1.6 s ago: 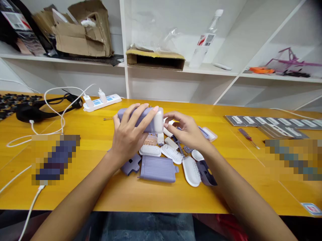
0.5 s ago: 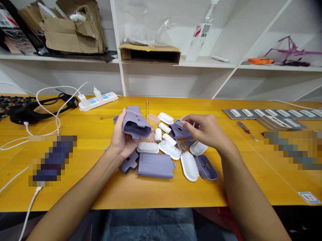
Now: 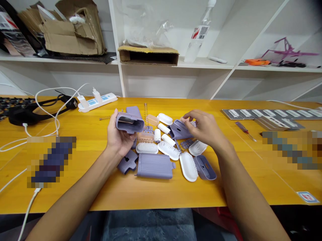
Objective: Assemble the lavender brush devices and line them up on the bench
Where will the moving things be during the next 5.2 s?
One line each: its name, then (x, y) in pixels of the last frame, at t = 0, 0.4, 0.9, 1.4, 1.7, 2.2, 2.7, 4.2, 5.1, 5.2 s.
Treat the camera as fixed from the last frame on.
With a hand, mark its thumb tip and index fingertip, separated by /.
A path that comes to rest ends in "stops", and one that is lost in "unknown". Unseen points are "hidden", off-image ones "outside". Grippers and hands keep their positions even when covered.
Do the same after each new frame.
lavender brush body with clear cap: (129, 123) (125, 122) (125, 121) (126, 119) (130, 120) (133, 123) (134, 122) (143, 127) (137, 121) (137, 121)
long metal spring: (146, 114) (146, 114) (145, 112) (162, 99) (181, 106) (184, 133) (175, 144) (162, 137) (143, 124) (143, 124)
right hand: (183, 120)/(183, 122) (169, 129)/(165, 129) (144, 120)/(146, 112) (160, 107)/(161, 107) (173, 116)/(177, 115) (169, 138)/(173, 132) (162, 144)/(164, 137) (153, 141)/(166, 136) (176, 130)/(174, 135) (180, 134)/(177, 138)

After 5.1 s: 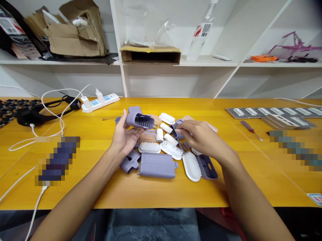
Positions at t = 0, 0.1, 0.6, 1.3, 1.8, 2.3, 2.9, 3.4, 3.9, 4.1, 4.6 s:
lavender brush body with clear cap: (139, 120) (139, 121) (139, 121) (121, 112) (118, 113) (123, 112) (134, 116) (132, 117) (134, 119) stops
long metal spring: (145, 123) (145, 123) (145, 123) (126, 113) (125, 113) (132, 114) (157, 122) (154, 120) (157, 122) stops
lavender end cap: (134, 139) (134, 139) (134, 139) (134, 139) (134, 139) (146, 126) (180, 115) (192, 118) (173, 124) stops
left hand: (129, 108)/(133, 115) (129, 108)/(133, 115) (130, 108)/(132, 115) (107, 105)/(117, 109) (103, 105)/(112, 112) (109, 102)/(114, 109) (131, 106)/(129, 110) (126, 108)/(126, 112) (127, 108)/(129, 113) stops
right hand: (178, 130)/(176, 135) (182, 133)/(180, 138) (181, 140)/(183, 145) (184, 120)/(183, 122) (139, 147)/(134, 137) (144, 134)/(146, 121) (187, 113)/(180, 111) (197, 125)/(194, 106) (184, 120)/(171, 120) (184, 121)/(171, 119) (179, 124)/(169, 121)

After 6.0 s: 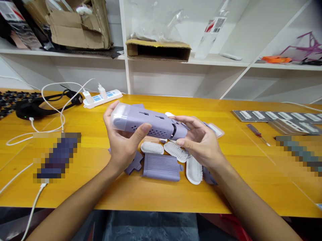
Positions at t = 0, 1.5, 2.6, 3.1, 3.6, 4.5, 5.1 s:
lavender brush body with clear cap: (142, 122) (142, 121) (146, 125) (145, 125) (146, 125) (151, 127) (154, 127)
left hand: (151, 125)/(123, 103) (148, 121)/(121, 104) (150, 125)/(129, 108) (153, 126)/(127, 105) (147, 122)/(131, 109) (142, 117)/(137, 128) (143, 114)/(142, 112)
right hand: (176, 142)/(178, 119) (178, 137)/(179, 119) (175, 140)/(177, 120) (177, 143)/(178, 121) (176, 139)/(176, 121) (181, 129)/(178, 130) (181, 124)/(175, 116)

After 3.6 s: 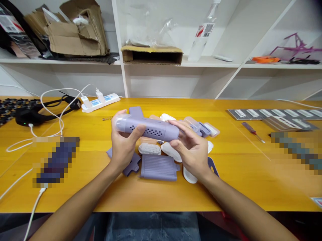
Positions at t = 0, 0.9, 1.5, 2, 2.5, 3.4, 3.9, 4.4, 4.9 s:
lavender brush body with clear cap: (141, 127) (147, 129) (150, 129) (156, 127) (134, 121) (138, 124) (139, 124) (143, 126) (142, 126)
lavender end cap: (172, 133) (172, 129) (176, 129) (185, 132) (157, 126) (159, 128) (160, 128) (165, 132) (166, 135)
white oval brush head: (171, 152) (171, 152) (171, 152) (171, 152) (171, 152) (168, 149) (182, 134) (181, 136) (181, 141)
left hand: (142, 125)/(127, 112) (137, 120)/(134, 130) (138, 117)/(138, 115) (152, 132)/(141, 119) (120, 108)/(128, 115) (125, 110)/(131, 116) (125, 110)/(132, 114) (141, 119)/(137, 120) (155, 137)/(148, 116)
right hand: (169, 140)/(170, 122) (175, 130)/(173, 131) (175, 125)/(170, 118) (180, 119)/(178, 129) (172, 143)/(169, 141) (173, 154)/(162, 146) (177, 131)/(175, 121) (170, 135)/(172, 119) (168, 138)/(168, 124)

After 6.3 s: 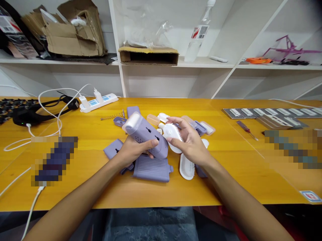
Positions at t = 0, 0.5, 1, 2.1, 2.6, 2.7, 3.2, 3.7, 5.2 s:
lavender end cap: (161, 151) (162, 155) (159, 149) (159, 152) hidden hidden hidden hidden (154, 161)
white oval brush head: (173, 137) (165, 141) (163, 137) (171, 137) (168, 139) (167, 141) (163, 140) (162, 140) (159, 139)
left hand: (159, 140)/(155, 137) (161, 143)/(155, 150) (155, 138)/(151, 143) (162, 149)/(155, 144) (169, 162)/(158, 138) (168, 162)/(158, 136) (168, 160)/(157, 127) (165, 159)/(154, 138) (147, 125)/(162, 129)
right hand: (167, 136)/(168, 120) (165, 145)/(156, 125) (159, 141)/(156, 134) (167, 149)/(166, 137) (164, 151)/(163, 135) (164, 149)/(162, 136) (165, 145)/(163, 139) (166, 143)/(164, 145) (160, 159)/(160, 123)

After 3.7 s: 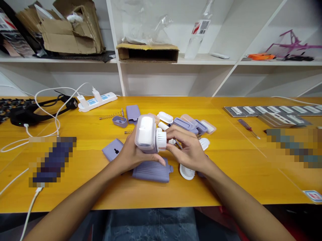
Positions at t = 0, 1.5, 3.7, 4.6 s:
lavender brush body with clear cap: (146, 133) (147, 138) (146, 137) (136, 128)
lavender end cap: hidden (154, 162) (152, 157) (156, 138)
white oval brush head: (161, 139) (158, 139) (156, 135) (146, 121)
left hand: (164, 159)/(154, 138) (146, 124)/(161, 128) (141, 119)/(159, 127) (135, 115)/(146, 119)
right hand: (165, 143)/(163, 144) (159, 160)/(159, 123) (160, 157)/(161, 121) (155, 151)/(157, 125)

